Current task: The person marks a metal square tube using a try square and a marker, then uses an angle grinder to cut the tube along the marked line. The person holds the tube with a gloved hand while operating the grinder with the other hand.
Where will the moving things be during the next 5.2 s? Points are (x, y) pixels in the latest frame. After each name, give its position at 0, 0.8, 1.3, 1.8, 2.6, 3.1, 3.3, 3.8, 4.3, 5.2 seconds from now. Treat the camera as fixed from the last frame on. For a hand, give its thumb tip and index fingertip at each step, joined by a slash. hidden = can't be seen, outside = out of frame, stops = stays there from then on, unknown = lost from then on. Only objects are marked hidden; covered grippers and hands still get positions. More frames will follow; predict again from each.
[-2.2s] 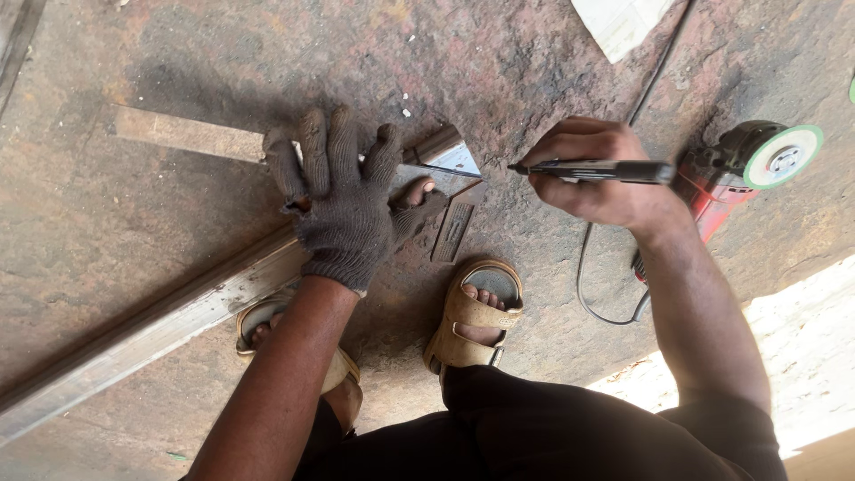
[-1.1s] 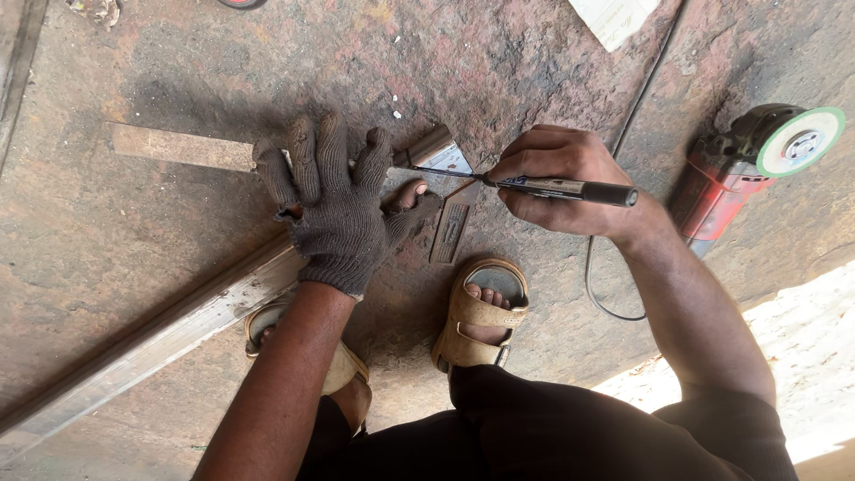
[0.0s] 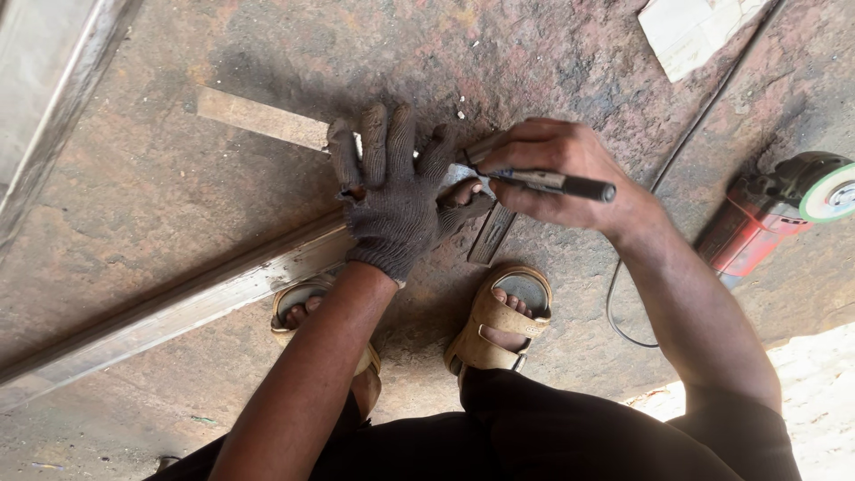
metal square tube: (234, 294) (175, 340) (175, 340) (175, 340) (175, 340) (175, 340) (190, 334) (198, 327) (201, 320) (200, 320)
metal try square: (310, 132) (238, 71) (294, 61) (384, 44) stops
black marker pen: (550, 182) (736, 252) (640, 71) stops
red angle grinder: (751, 230) (751, 230) (751, 230) (736, 254) (641, 273) (682, 271) (731, 231) (638, 206) (642, 198) (639, 190)
left hand: (476, 190)/(442, 128) (436, 90)/(365, 116) unknown
right hand: (495, 183)/(492, 172) (729, 215)/(748, 193) (781, 193)/outside (716, 237)/(758, 212) (634, 283)/(621, 233) (649, 290)/(667, 222) (701, 285)/(724, 210) (654, 258)/(675, 203) (653, 252)/(673, 186) (659, 243)/(679, 176)

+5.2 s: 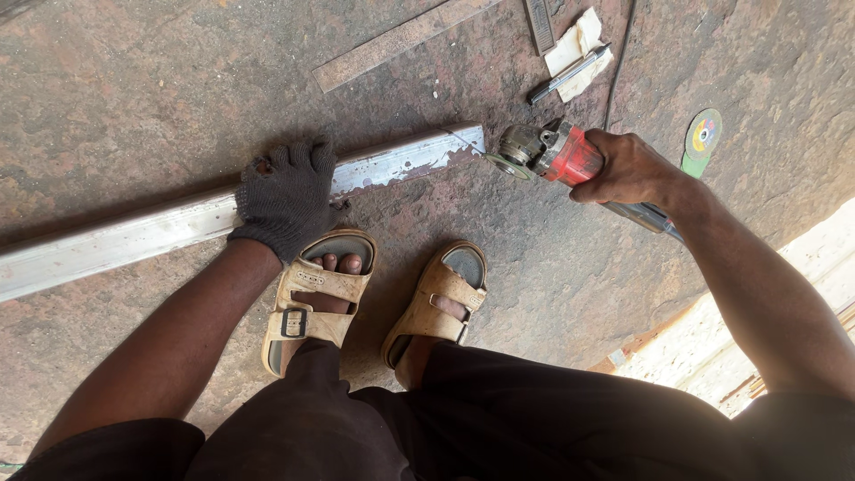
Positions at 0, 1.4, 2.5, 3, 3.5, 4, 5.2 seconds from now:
metal square tube: (207, 218) (212, 222) (210, 230) (201, 235) (198, 239) (195, 243) (226, 256)
red angle grinder: (572, 159) (571, 151) (561, 150) (555, 151) (550, 147) (543, 145) (573, 93)
left hand: (347, 213)/(320, 147) (345, 216)/(322, 146) (344, 215)/(319, 150) (343, 214)/(319, 151) (334, 204)/(322, 153) (345, 217)/(320, 153) (348, 247)/(337, 188)
right hand: (582, 199)/(586, 160) (581, 193)/(584, 153) (570, 190)/(572, 146) (562, 189)/(564, 144) (556, 187)/(558, 140) (549, 184)/(550, 136) (560, 135)/(568, 70)

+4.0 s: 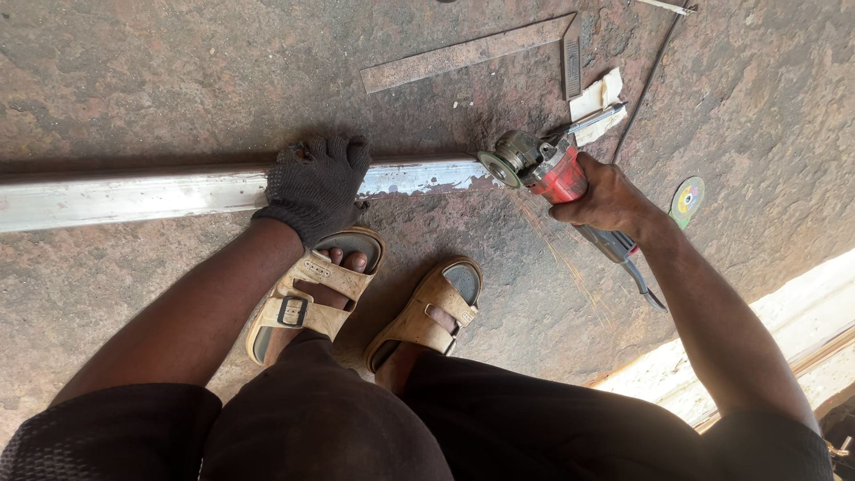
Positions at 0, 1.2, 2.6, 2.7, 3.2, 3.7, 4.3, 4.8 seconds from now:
metal square tube: (220, 191) (231, 218) (201, 214) (203, 209) (105, 201) (200, 213) (214, 220) (219, 220)
red angle grinder: (561, 179) (598, 138) (555, 201) (560, 200) (560, 186) (560, 202) (568, 213) (569, 215)
left hand: (360, 206)/(353, 138) (354, 236)/(359, 176) (334, 226)/(316, 163) (333, 224)/(320, 161) (329, 212)/(318, 147) (340, 229)/(331, 171) (339, 234)/(321, 175) (341, 234)/(325, 169)
right hand: (557, 216)/(566, 174) (582, 172)/(600, 116) (557, 241)/(564, 203) (559, 239)/(565, 201) (552, 224)/(557, 186) (567, 245)/(574, 208) (570, 252)/(584, 213) (566, 251)/(576, 209)

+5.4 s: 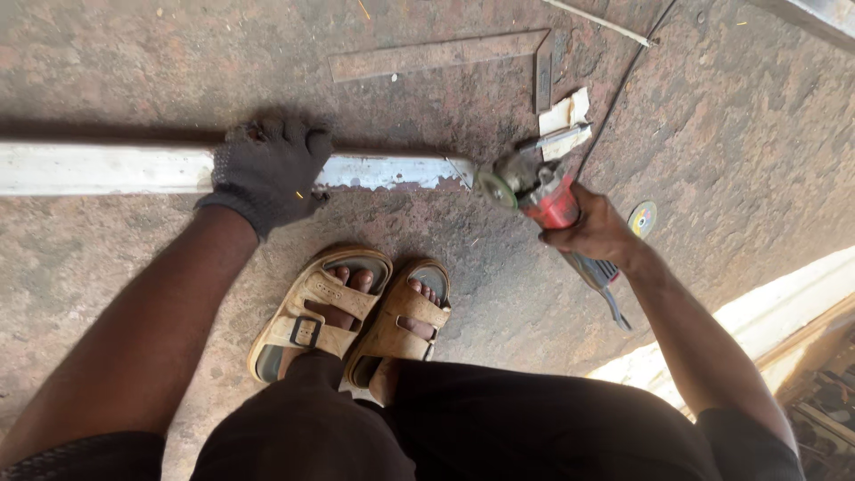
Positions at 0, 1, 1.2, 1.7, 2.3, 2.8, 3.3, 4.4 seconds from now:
red angle grinder: (552, 206) (536, 200) (537, 200) (532, 196) (529, 196) (526, 191) (526, 193) (536, 216)
right hand: (547, 239)/(550, 202) (529, 229)/(544, 187) (528, 228)/(541, 187) (526, 228)/(538, 185) (524, 225)/(535, 186) (518, 223)/(533, 182) (517, 225)/(533, 184) (531, 246)/(542, 209)

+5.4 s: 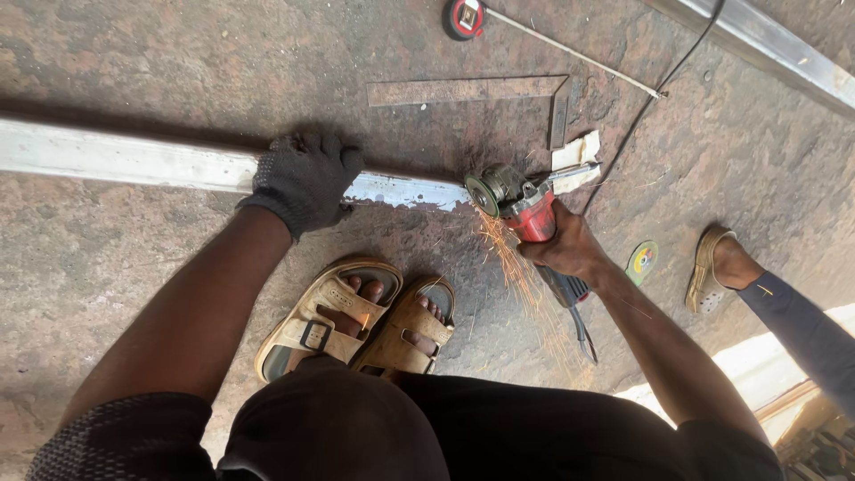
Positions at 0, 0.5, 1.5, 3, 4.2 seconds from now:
red angle grinder: (533, 220) (530, 220) (541, 216) (586, 253) (548, 254)
right hand: (522, 247)/(536, 213) (519, 249)/(537, 211) (530, 245)/(543, 210) (564, 274)/(578, 248) (538, 285)/(553, 254)

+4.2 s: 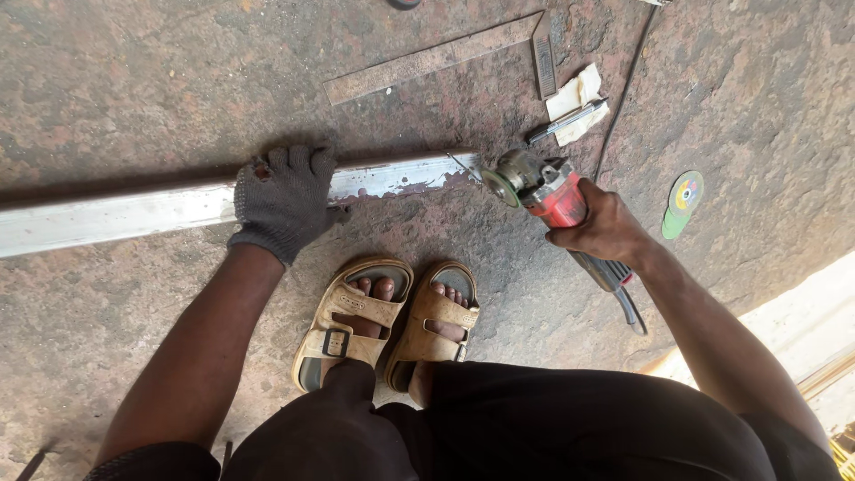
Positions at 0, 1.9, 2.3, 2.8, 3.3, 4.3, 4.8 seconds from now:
metal square tube: (207, 206) (337, 128) (5, 292) (60, 279) (79, 319) (152, 294) (177, 299)
red angle grinder: (561, 203) (604, 169) (573, 152) (607, 192) (590, 222) (575, 240) (560, 248)
left hand: (348, 224)/(322, 154) (346, 216)/(312, 157) (261, 234)/(226, 162) (286, 272)/(274, 201) (295, 261)/(285, 219) (335, 280)/(310, 197) (343, 277)/(310, 203)
right hand: (555, 239)/(567, 202) (585, 217)/(601, 176) (547, 187)/(561, 139) (558, 225)/(562, 201) (577, 246)/(582, 216) (564, 272)/(584, 243) (548, 279)/(566, 251)

